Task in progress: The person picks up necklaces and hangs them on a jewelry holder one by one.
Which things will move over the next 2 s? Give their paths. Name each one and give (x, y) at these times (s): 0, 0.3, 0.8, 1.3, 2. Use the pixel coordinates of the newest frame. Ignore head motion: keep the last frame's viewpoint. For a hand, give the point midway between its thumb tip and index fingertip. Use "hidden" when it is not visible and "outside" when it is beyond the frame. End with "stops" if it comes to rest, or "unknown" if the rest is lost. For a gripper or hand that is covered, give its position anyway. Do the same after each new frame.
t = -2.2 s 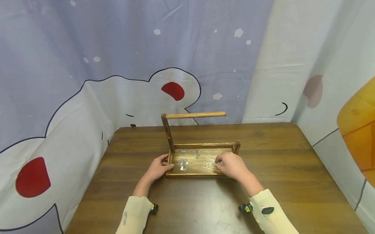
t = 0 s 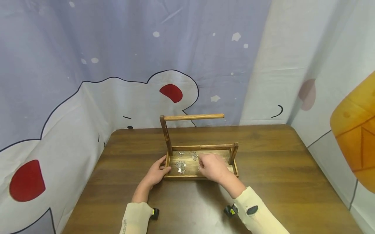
plain bright silver chain necklace: (200, 169) (200, 169) (202, 163) (203, 142) hidden
right hand: (200, 166) (202, 162) (202, 151) (203, 129) unknown

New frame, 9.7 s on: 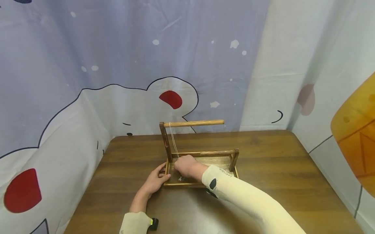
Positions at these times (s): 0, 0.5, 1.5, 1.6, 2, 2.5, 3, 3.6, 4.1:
silver link necklace with shiny charms: (180, 178) (180, 178) (182, 178) (182, 177) (183, 175) (184, 169) (189, 165) (204, 158) (186, 141)
right hand: (180, 171) (178, 172) (177, 170) (177, 169) (183, 164) (182, 153) (188, 149) (200, 137) (188, 127)

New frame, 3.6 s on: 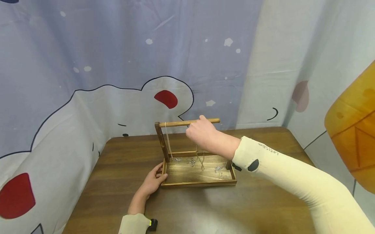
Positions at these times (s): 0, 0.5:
silver link necklace with shiny charms: (200, 157) (181, 140)
right hand: (196, 136) (183, 126)

